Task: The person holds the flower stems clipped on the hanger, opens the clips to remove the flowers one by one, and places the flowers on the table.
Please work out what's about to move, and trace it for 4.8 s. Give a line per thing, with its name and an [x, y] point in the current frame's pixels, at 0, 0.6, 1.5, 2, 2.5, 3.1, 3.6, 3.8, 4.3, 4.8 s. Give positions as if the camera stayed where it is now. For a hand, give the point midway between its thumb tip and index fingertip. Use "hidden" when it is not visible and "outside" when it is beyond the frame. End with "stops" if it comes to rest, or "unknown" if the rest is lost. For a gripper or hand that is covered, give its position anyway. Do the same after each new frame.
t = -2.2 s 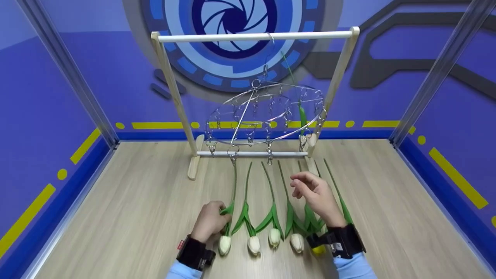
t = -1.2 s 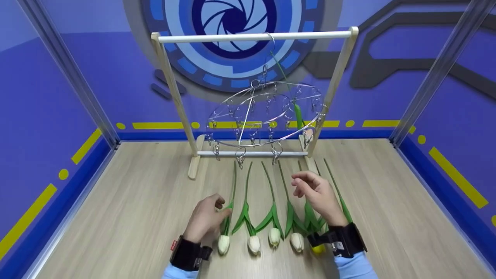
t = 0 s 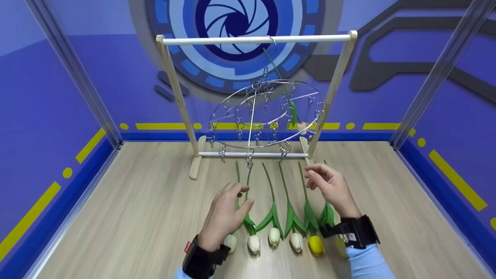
pale pink tulip: [293, 109] [293, 109] [293, 109] [293, 109] [293, 109] [293, 109] [299, 146] [293, 152] [282, 157] [280, 162]
left hand: [254, 198] [267, 184] [257, 169] [241, 168] [251, 182] [263, 171] [266, 176] [271, 179] [281, 184] [283, 183]
right hand: [309, 173] [325, 146] [325, 114] [317, 120] [307, 133] [327, 130] [312, 138] [306, 141] [301, 151] [296, 155]

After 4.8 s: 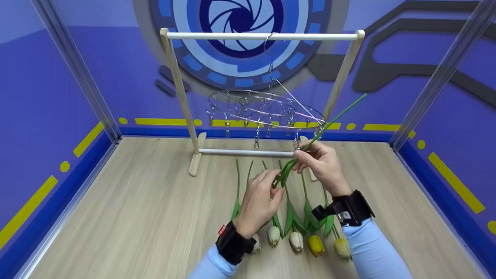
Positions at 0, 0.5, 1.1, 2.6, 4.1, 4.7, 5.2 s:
pale pink tulip: [293, 161] [285, 163] [279, 164] [256, 165] [256, 166] [259, 168] [261, 168]
left hand: [285, 182] [283, 176] [281, 177] [269, 182] [266, 185] stops
right hand: [298, 155] [293, 158] [290, 148] [275, 152] [270, 158] [273, 157] [276, 156]

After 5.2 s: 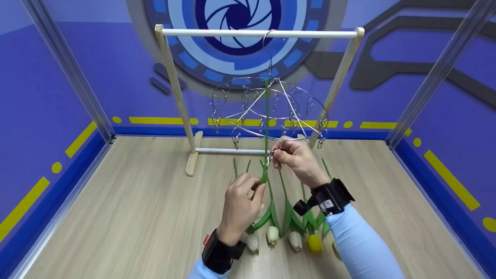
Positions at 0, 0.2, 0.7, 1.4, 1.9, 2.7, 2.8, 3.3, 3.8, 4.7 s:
pale pink tulip: [265, 172] [265, 172] [266, 172] [266, 172] [261, 170] [255, 170] [254, 171] [252, 174] [249, 181] [240, 188]
left hand: [267, 187] [267, 187] [268, 188] [267, 189] [262, 187] [257, 185] [257, 185] [251, 188] [246, 191] [236, 197]
right hand: [274, 155] [275, 155] [276, 156] [278, 155] [278, 155] [288, 146] [289, 146] [295, 146] [299, 148] [309, 165]

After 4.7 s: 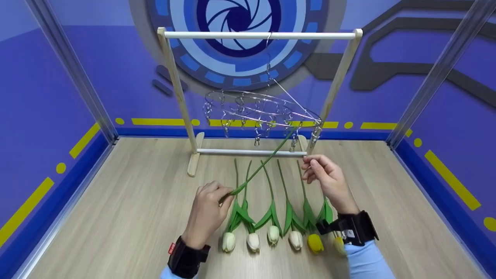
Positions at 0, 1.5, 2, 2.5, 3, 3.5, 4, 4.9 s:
pale pink tulip: [241, 188] [227, 187] [220, 191] [217, 195] [214, 199] [212, 201] stops
left hand: [237, 197] [224, 199] [220, 203] [218, 209] [212, 212] [211, 214] stops
right hand: [309, 165] [301, 178] [297, 180] [294, 183] [291, 186] [289, 187] [289, 189] [286, 194]

